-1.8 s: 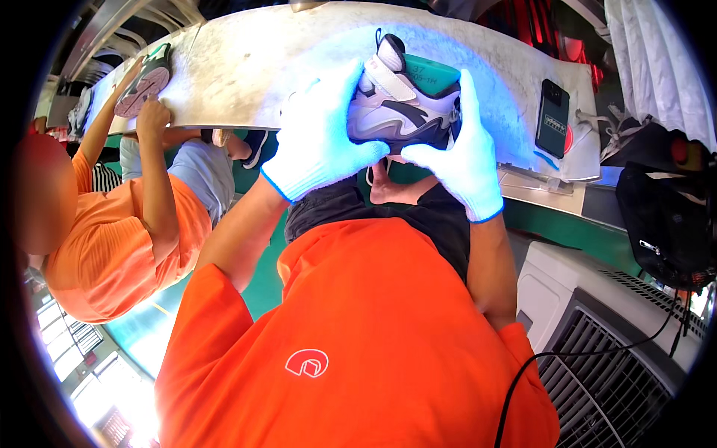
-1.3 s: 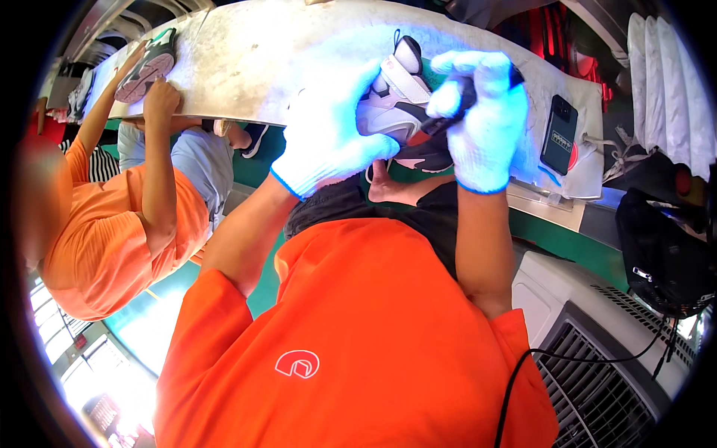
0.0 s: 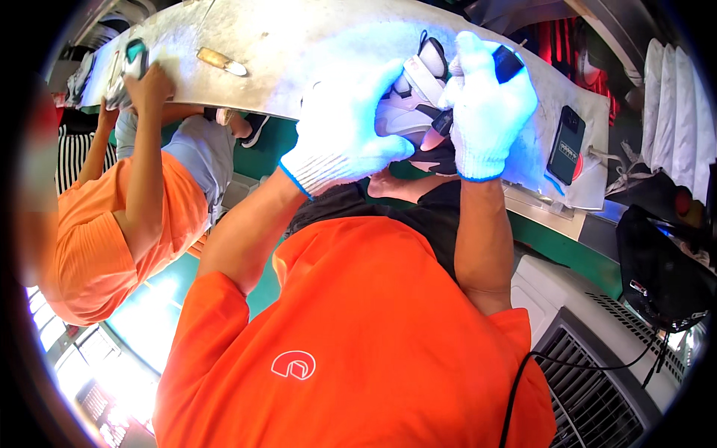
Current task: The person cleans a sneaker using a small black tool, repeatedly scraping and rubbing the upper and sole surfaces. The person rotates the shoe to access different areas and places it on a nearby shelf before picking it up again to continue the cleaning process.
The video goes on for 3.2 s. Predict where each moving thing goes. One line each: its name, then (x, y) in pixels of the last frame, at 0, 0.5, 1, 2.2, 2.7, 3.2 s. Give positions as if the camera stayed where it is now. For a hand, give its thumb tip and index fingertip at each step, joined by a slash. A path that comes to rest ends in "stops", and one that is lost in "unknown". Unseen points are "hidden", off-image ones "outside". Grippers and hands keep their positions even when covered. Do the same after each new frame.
black-handled scraper knife: (468, 101) (494, 52) hidden (476, 167) (475, 168) (503, 164)
left hand: (402, 145)/(404, 69) (399, 139)/(401, 66) (389, 157)/(391, 68) (383, 155)/(384, 60) (382, 159)/(379, 61) (399, 159)/(386, 66)
right hand: (467, 40)/(464, 54) (465, 40)/(473, 48) (421, 169)/(492, 104) (464, 133)/(460, 118) (503, 115)/(474, 114) (546, 131)/(518, 132)

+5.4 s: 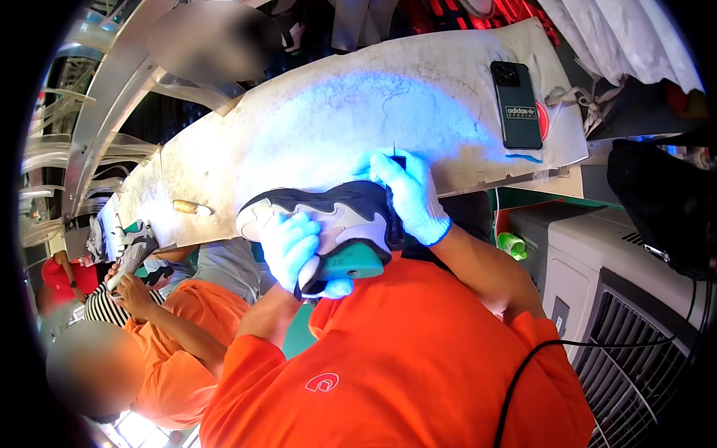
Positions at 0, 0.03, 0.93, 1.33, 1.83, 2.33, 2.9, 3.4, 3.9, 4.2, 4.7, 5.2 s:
white and black sneaker on a green last: (329, 230) (328, 230) (328, 226) (319, 211) (312, 141) (323, 135) (317, 152) (332, 32) hidden hidden hidden hidden
black-handled scraper knife: (395, 202) (395, 202) (382, 188) (397, 121) (424, 133) (390, 154) (413, 153) (440, 152) stops
left hand: (349, 267)/(316, 231) (350, 268)/(316, 233) (348, 266)/(313, 226) (340, 218)/(299, 184) (321, 179)/(289, 119) (315, 173)/(294, 113) (309, 175)/(286, 136) (281, 190)/(216, 169) (305, 171)/(286, 159) (291, 179)/(269, 167) (313, 47)/(279, 30) (262, 143)/(262, 103)
right hand: (376, 158)/(360, 167) (374, 160)/(359, 168) (336, 181)/(341, 181) (362, 74)/(369, 92) (399, 142)/(416, 135) (369, 164)/(388, 154) (414, 96)/(433, 62) (425, 58)/(425, 38) unknown

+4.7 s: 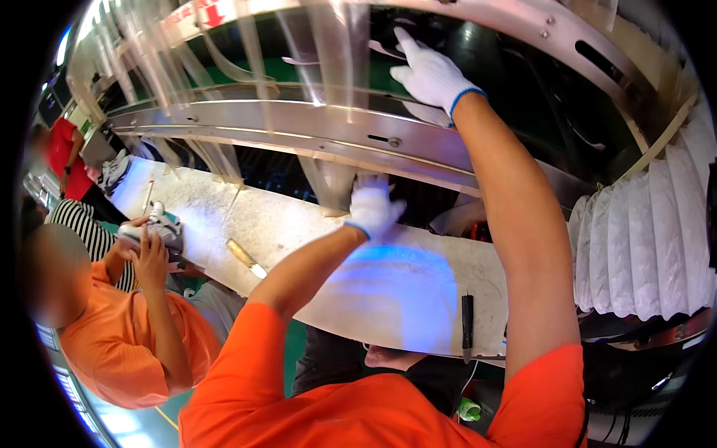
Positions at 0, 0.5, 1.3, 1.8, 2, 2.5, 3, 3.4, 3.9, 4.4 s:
white sneaker upper on a green last: hidden (375, 238) (373, 322) (362, 328) (358, 329) (366, 326) (414, 343) (405, 348) (395, 363) (399, 361)
black sole with pink tread: hidden hidden (460, 246) (417, 316) (418, 316) (416, 314) (423, 390) (409, 398) (396, 405) (408, 404)
left hand: (401, 204)/(384, 173) (354, 268)/(376, 244) (393, 363)/(408, 357) (352, 369)/(364, 371) (356, 371)/(366, 370) (354, 364)/(367, 362) (420, 359)/(411, 343) (389, 387)/(390, 381) (393, 414)/(371, 400) (404, 410)/(379, 402)
right hand: (396, 70)/(401, 28) (390, 58)/(399, 58) (467, 317)/(463, 300) (417, 363)/(420, 346) (415, 362)/(420, 344) (421, 358)/(425, 345) (443, 383)/(450, 354) (418, 393)/(431, 376) (389, 409)/(409, 399) (407, 403)/(420, 401)

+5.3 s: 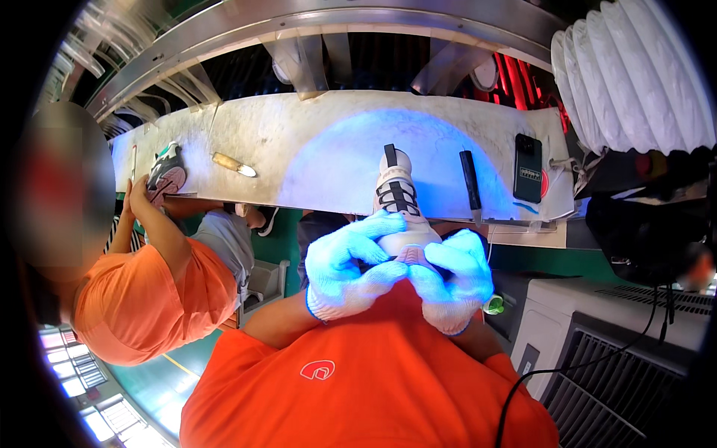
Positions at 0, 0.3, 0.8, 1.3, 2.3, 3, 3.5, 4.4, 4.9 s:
white sneaker upper on a green last: (399, 204) (399, 204) (402, 203) (403, 199) (384, 198) (383, 201) (376, 199) (370, 189) (363, 179)
black sole with pink tread: (411, 260) (400, 262) (406, 270) (394, 260) (369, 255) (378, 252) (371, 245) (366, 231) (361, 221)
left hand: (405, 269)/(380, 262) (385, 270)/(364, 231) (383, 264)/(397, 229) (387, 278)/(389, 227) (372, 265)/(363, 222) (366, 258)/(353, 213) (359, 254)/(347, 213) (348, 235)/(340, 192) (342, 231)/(336, 172)
right hand: (400, 261)/(426, 254) (394, 259)/(435, 221) (377, 265)/(425, 218) (377, 259)/(421, 208) (342, 259)/(376, 224) (359, 274)/(392, 255) (353, 255)/(387, 219) (353, 253)/(384, 230) (351, 237)/(375, 190)

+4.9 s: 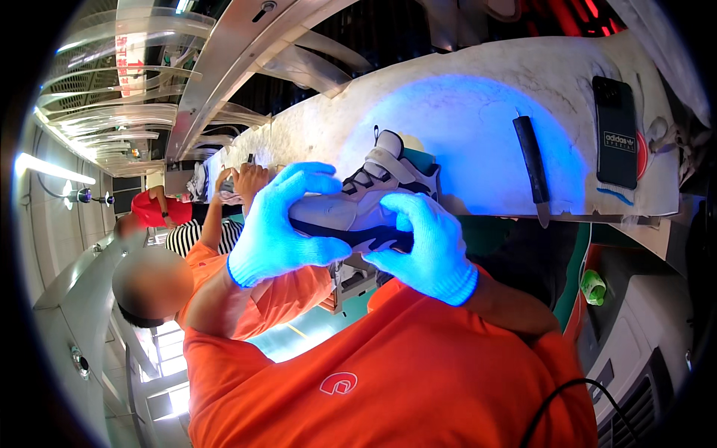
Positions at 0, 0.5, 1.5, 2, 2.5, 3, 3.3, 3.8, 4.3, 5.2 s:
white sneaker upper on a green last: (372, 190) (377, 193) (373, 192) (376, 194) (384, 191) (372, 203) (418, 167) (425, 199) (365, 244) (399, 243)
black sole with pink tread: (372, 239) (376, 233) (377, 232) (384, 233) (396, 231) (363, 244) (458, 185) (455, 242) (360, 288) (396, 315)
left hand: (345, 254)/(335, 193) (345, 244)/(330, 184) (357, 230)/(341, 185) (363, 233)/(350, 180) (385, 231)/(345, 182) (333, 228)/(363, 185) (386, 254)/(379, 196) (452, 265)/(453, 231) (395, 311)/(366, 278) (419, 335)/(409, 304)
right hand: (372, 252)/(387, 201) (382, 251)/(404, 211) (385, 243)/(400, 222) (385, 242)/(399, 207) (383, 241)/(395, 200) (417, 250)/(443, 182) (472, 225)/(492, 178) (416, 322)/(495, 201) (341, 309)/(344, 254) (388, 329)/(393, 311)

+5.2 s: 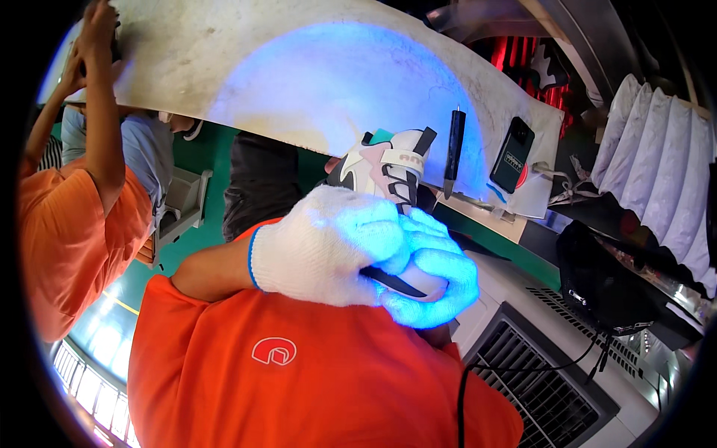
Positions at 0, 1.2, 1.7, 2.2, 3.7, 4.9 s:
white sneaker upper on a green last: (387, 190) (374, 182) (398, 170) (381, 120) (391, 125) (403, 96)
black sole with pink tread: (379, 277) (346, 236) (375, 233) (399, 194) (385, 177) (443, 121)
left hand: (386, 296)/(385, 262) (360, 259)/(339, 218) (383, 265)/(384, 215) (392, 203)/(408, 169) (365, 178)/(379, 146) (385, 140)/(399, 60)
right hand: (384, 294)/(422, 271) (340, 268)/(369, 221) (396, 300)/(416, 234) (384, 221)/(410, 162) (389, 200)/(421, 143) (458, 91)/(433, 69)

